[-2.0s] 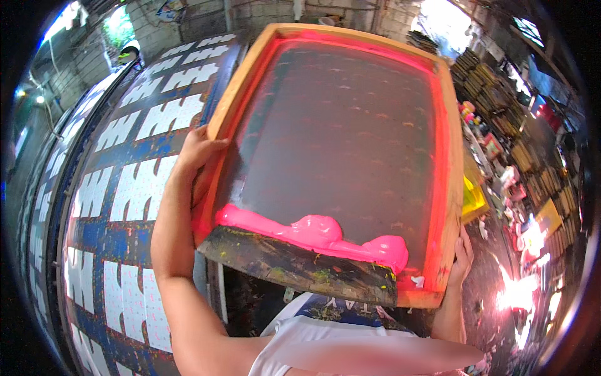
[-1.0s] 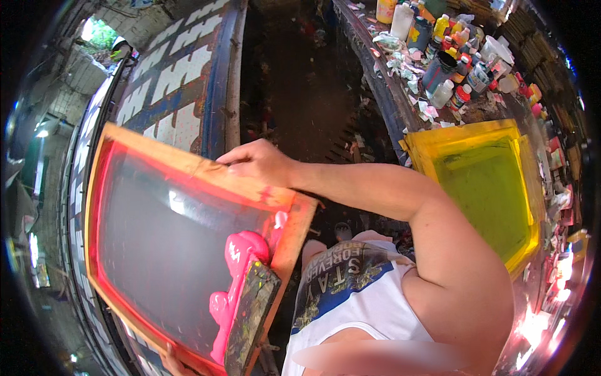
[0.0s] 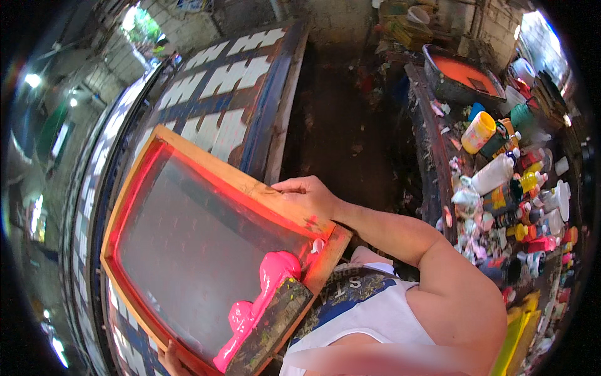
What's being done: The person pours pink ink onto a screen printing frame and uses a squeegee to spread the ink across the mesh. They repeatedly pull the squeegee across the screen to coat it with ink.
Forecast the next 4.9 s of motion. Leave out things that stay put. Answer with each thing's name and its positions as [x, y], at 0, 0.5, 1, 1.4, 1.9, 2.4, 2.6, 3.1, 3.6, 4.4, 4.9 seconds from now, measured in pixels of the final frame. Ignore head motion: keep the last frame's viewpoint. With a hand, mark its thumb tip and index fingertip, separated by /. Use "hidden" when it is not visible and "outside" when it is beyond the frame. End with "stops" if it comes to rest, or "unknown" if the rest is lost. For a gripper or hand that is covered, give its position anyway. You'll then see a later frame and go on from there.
wooden screen printing frame: [207, 258] [242, 144] [243, 100] [239, 75] [250, 79] [255, 108] [248, 110] [278, 112] [282, 124] [311, 117] [291, 117]
paint-stained dark squeegee: [269, 327] [293, 222] [281, 147] [270, 112] [290, 106] [297, 136] [295, 136] [333, 119] [332, 118] [331, 97] [311, 93]
small white scrap: [317, 246] [338, 159] [324, 107] [311, 83] [313, 84] [314, 109] [307, 106] [309, 99] [295, 102] [287, 95] [268, 94]
left hand: [171, 332]/[163, 326] [178, 220]/[169, 219] [182, 178]/[175, 179] [182, 144]/[173, 148] [202, 125]/[190, 128] [217, 158]/[206, 160] [224, 161]/[213, 165] [314, 164]/[305, 173] [351, 177]/[350, 188] [391, 131]/[401, 139] [367, 121]/[376, 128]
right hand: [282, 197]/[271, 190] [318, 100]/[309, 97] [303, 68]/[297, 67] [295, 51]/[290, 51] [298, 66]/[292, 66] [299, 92]/[293, 91] [291, 94]/[286, 94] [287, 89]/[281, 91] [272, 94]/[266, 97] [269, 96]/[266, 101] [248, 103]/[247, 108]

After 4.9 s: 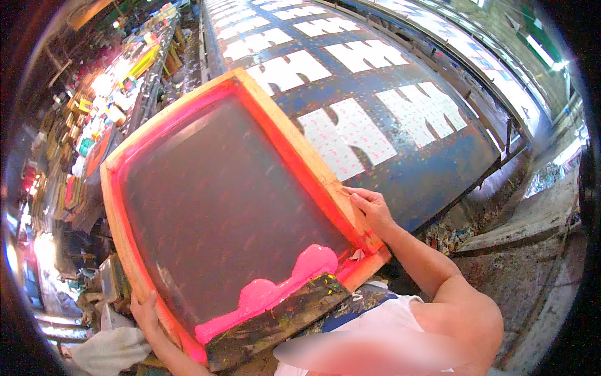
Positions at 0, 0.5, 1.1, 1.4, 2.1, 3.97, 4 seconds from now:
wooden screen printing frame: [230, 211] [270, 171] [298, 174] [322, 158] [422, 125] [496, 103] [498, 103]
paint-stained dark squeegee: [279, 322] [329, 280] [343, 276] [355, 263] [446, 215] [514, 158] [516, 156]
small white scrap: [357, 255] [388, 216] [413, 214] [429, 209] [479, 188] [520, 158] [522, 157]
left hand: [153, 293]/[140, 282] [165, 279]/[148, 268] [200, 259]/[185, 249] [217, 233]/[204, 223] [315, 166]/[290, 155] [464, 99]/[440, 84] [469, 97]/[445, 83]
right hand: [351, 196]/[342, 190] [379, 160]/[370, 157] [404, 161]/[396, 158] [425, 156]/[417, 151] [482, 145]/[476, 141] [524, 130]/[520, 127] [525, 129]/[521, 125]

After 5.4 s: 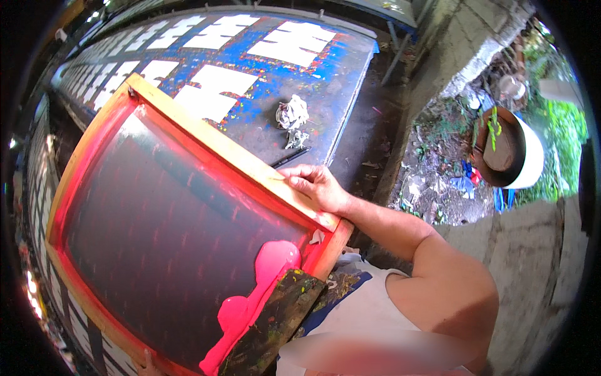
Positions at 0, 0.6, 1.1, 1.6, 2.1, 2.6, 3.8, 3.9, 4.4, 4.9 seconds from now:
wooden screen printing frame: [183, 230] [199, 206] [245, 134] [318, 73] [338, 58] [361, 41] [335, 16] [338, 17] [352, 19] [356, 22]
paint-stained dark squeegee: [274, 324] [304, 296] [336, 219] [381, 143] [380, 125] [398, 93] [374, 47] [378, 47] [398, 50] [401, 50]
small white scrap: [317, 237] [340, 201] [363, 148] [399, 109] [413, 106] [419, 84] [395, 44] [394, 44] [395, 47] [400, 44]
left hand: [144, 338]/[130, 338] [163, 337]/[148, 341] [172, 277]/[152, 286] [223, 158]/[196, 170] [229, 107]/[210, 108] [287, 67]/[267, 68] [281, 29]/[267, 29] [288, 27]/[274, 27] [342, 26]/[327, 23] [345, 37]/[331, 36]
right hand: [288, 182]/[277, 178] [311, 145]/[300, 143] [343, 99]/[332, 97] [385, 74]/[378, 72] [408, 72]/[401, 69] [414, 54]/[409, 53] [385, 32]/[381, 31] [382, 29]/[378, 29] [381, 29]/[377, 28] [386, 28]/[382, 28]

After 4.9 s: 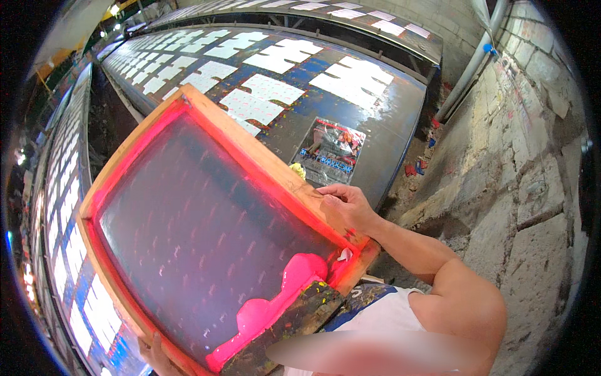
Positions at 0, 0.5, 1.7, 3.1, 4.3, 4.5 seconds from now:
wooden screen printing frame: [211, 235] [226, 221] [285, 147] [357, 84] [395, 62] [398, 54]
paint-stained dark squeegee: [285, 329] [309, 313] [367, 227] [412, 135] [433, 95] [440, 84]
small white scrap: [345, 255] [354, 236] [388, 166] [420, 112] [438, 85] [439, 72]
left hand: [155, 333]/[142, 327] [166, 343]/[149, 340] [211, 277]/[183, 282] [308, 136]/[277, 139] [368, 86]/[351, 84] [389, 78]/[376, 75]
right hand: [323, 200]/[315, 195] [333, 186]/[326, 181] [367, 125]/[359, 124] [405, 84]/[400, 83] [427, 64]/[423, 63] [424, 57]/[420, 56]

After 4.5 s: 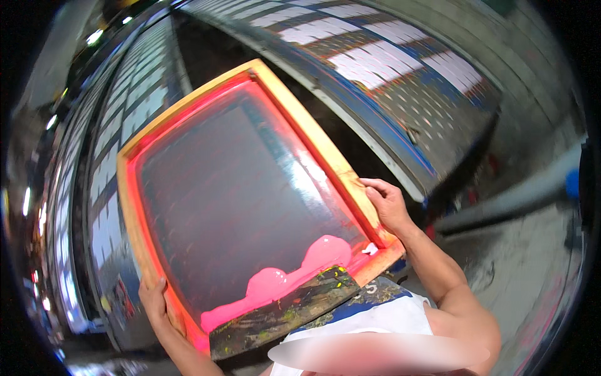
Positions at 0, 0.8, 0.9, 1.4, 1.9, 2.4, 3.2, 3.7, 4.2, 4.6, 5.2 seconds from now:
wooden screen printing frame: [246, 202] [167, 269] [156, 271] [133, 286] [151, 290] [150, 281] [162, 280] [160, 281] [160, 282] [157, 279] [164, 291]
paint-stained dark squeegee: [286, 313] [284, 342] [271, 334] [214, 275] [224, 269] [224, 262] [228, 259] [226, 261] [228, 262] [225, 262] [234, 261]
small white scrap: [370, 249] [347, 215] [326, 210] [233, 209] [245, 201] [248, 201] [252, 197] [245, 195] [247, 173] [248, 157] [251, 128]
left hand: [162, 280]/[150, 269] outside outside outside outside outside outside outside outside outside [201, 373]/outside
right hand: [364, 190]/[357, 182] [252, 166]/[245, 169] [229, 168]/[224, 171] [139, 184]/[142, 191] [155, 188]/[157, 194] [159, 184]/[160, 191] [192, 180]/[194, 176] [192, 179]/[192, 176] [189, 183]/[190, 181] [191, 179]/[188, 179] [224, 112]/[221, 117]

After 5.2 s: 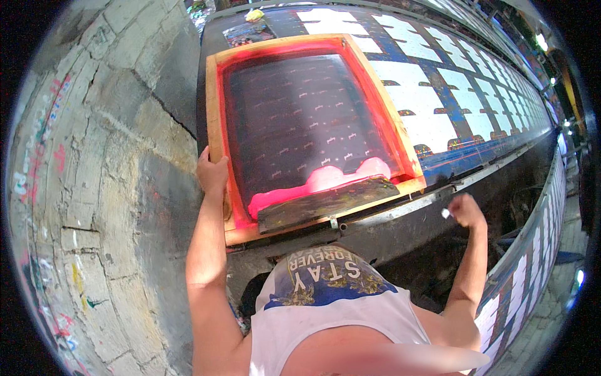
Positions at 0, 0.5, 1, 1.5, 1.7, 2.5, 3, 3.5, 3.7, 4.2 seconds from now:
paint-stained dark squeegee: [327, 203] [327, 204] [329, 199] [305, 123] [297, 88] [288, 60] [309, 121] [328, 190] [327, 199] [320, 205]
small white scrap: [446, 213] hidden hidden hidden hidden hidden [382, 256] [382, 256] [382, 256] hidden
left hand: [224, 157]/[208, 146] [226, 139]/[214, 133] [228, 140]/[215, 134] [221, 140]/[208, 140] [219, 145]/[205, 143] [216, 149]/[202, 147] [220, 139]/[209, 142] [222, 135]/[208, 136] [220, 136]/[206, 139] [212, 141]/[198, 152]
right hand: [458, 214]/[455, 209] [369, 210]/[352, 197] [348, 204]/[334, 187] [320, 127]/[307, 115] [306, 89]/[299, 85] [295, 60]/[285, 57] [324, 119]/[311, 114] [339, 193]/[326, 182] [326, 217]/[324, 192] [396, 150]/[400, 129]

